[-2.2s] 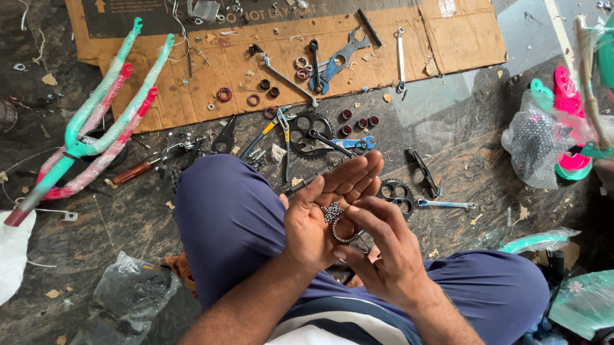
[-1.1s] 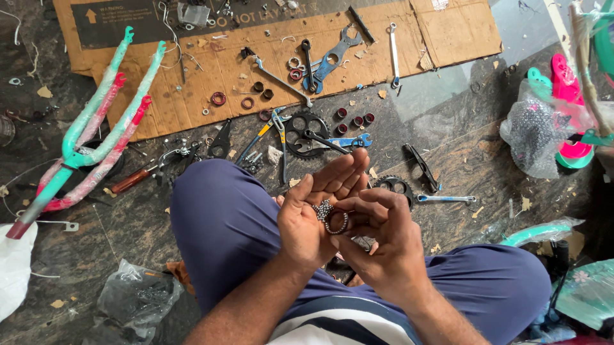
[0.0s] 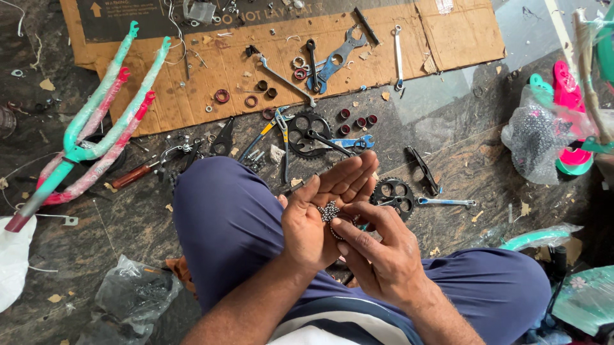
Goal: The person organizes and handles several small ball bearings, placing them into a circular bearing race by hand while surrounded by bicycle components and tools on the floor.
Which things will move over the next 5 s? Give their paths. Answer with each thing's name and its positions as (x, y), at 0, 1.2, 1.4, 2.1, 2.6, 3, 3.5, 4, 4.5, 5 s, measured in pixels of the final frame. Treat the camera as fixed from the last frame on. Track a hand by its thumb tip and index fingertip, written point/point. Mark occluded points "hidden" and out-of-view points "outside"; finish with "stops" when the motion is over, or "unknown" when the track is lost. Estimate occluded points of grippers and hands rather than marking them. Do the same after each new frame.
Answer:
right hand: (342, 244)/(337, 221) (342, 245)/(341, 210) (342, 244)/(337, 212) (343, 244)/(339, 208) (342, 248)/(350, 201) (342, 246)/(363, 190) (348, 246)/(376, 189) (344, 246)/(354, 206) (346, 250)/(332, 223) (347, 246)/(337, 218)

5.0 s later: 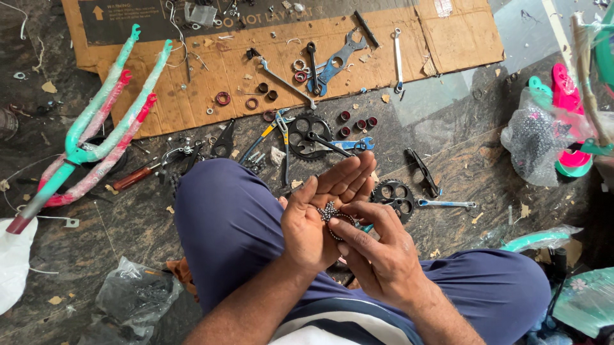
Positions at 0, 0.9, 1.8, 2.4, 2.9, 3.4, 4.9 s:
bunch of small steel ball bearings: (328, 211) (328, 210) (330, 212) (329, 211) (330, 212) (329, 212) (269, 191)
dark red circular bearing race: (342, 227) (338, 224) (343, 230) (340, 226) (344, 231) (342, 232) (332, 185)
left hand: (310, 178)/(355, 161) (312, 179)/(355, 162) (311, 179)/(356, 162) (311, 180)/(356, 162) (310, 177)/(355, 160) (309, 179)/(354, 161) (232, 159)/(277, 132)
right hand: (347, 246)/(337, 219) (337, 245)/(363, 199) (343, 249)/(347, 224) (341, 247)/(361, 202) (347, 251)/(345, 226) (341, 251)/(353, 219) (323, 211)/(325, 191)

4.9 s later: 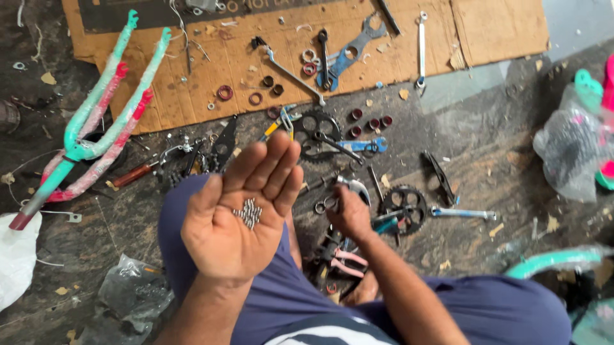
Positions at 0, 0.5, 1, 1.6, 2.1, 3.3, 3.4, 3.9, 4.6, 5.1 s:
bunch of small steel ball bearings: (248, 213) (233, 201) hidden hidden (242, 177) (319, 244) stops
dark red circular bearing race: (341, 182) (323, 195) hidden hidden hidden hidden hidden hidden hidden hidden
dark red circular bearing race: (255, 98) (255, 98) (255, 98) (250, 96) (324, 153) (323, 276) (327, 273) (327, 277) (328, 270) (331, 274)
left hand: (212, 176)/(260, 150) (189, 175)/(232, 139) (295, 209)/(291, 201) (284, 206)/(283, 201) (210, 167)/(244, 132) (295, 202)/(345, 181) (297, 202)/(346, 182) stops
right hand: (328, 209)/(333, 189) (320, 203)/(325, 191) (276, 136)/(282, 120) (255, 113)/(255, 102) (339, 177)/(349, 146) (337, 274)/(334, 254) (336, 272)/(332, 251) (336, 271)/(333, 250) (338, 271)/(333, 246) (337, 270)/(329, 251)

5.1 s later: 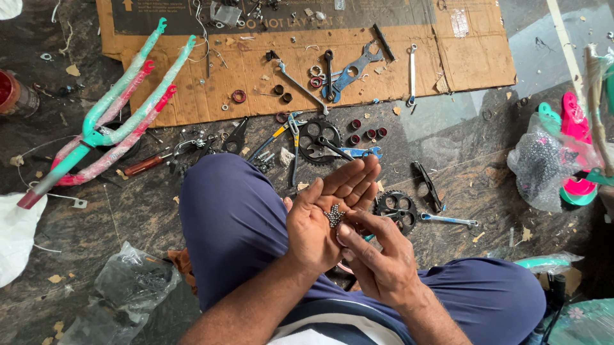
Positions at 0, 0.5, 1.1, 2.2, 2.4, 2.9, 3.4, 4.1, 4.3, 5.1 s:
right hand: (343, 249)/(340, 226) (338, 253)/(362, 206) (347, 249)/(380, 201) (344, 247)/(340, 222) (345, 246)/(340, 223) (349, 247)/(377, 209) (344, 245)/(370, 205) (345, 244)/(339, 224) (344, 245)/(339, 221) (341, 250)/(357, 209)

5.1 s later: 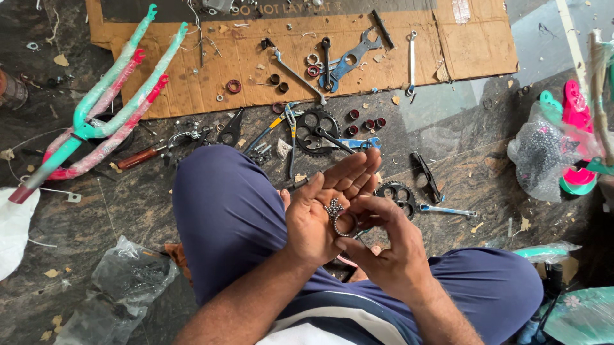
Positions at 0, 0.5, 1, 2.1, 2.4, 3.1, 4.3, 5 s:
right hand: (339, 244)/(355, 203) (339, 243)/(363, 201) (341, 239)/(364, 198) (341, 240)/(338, 218) (341, 240)/(338, 216) (343, 242)/(357, 199) (341, 241)/(336, 217) (341, 240)/(338, 212)

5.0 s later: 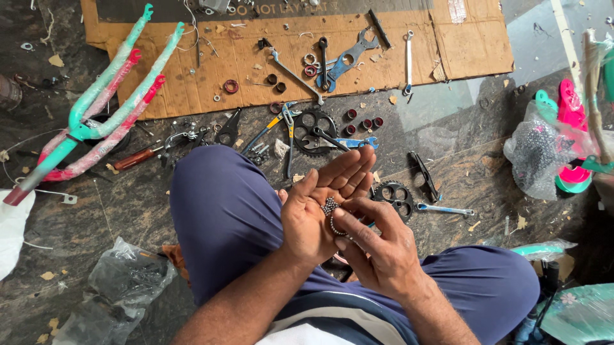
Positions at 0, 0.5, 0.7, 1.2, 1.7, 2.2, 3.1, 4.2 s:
right hand: (339, 239)/(335, 211) (336, 243)/(354, 193) (336, 241)/(359, 194) (339, 237)/(365, 190) (339, 241)/(333, 217) (337, 243)/(356, 202) (342, 240)/(338, 216) (335, 242)/(353, 198)

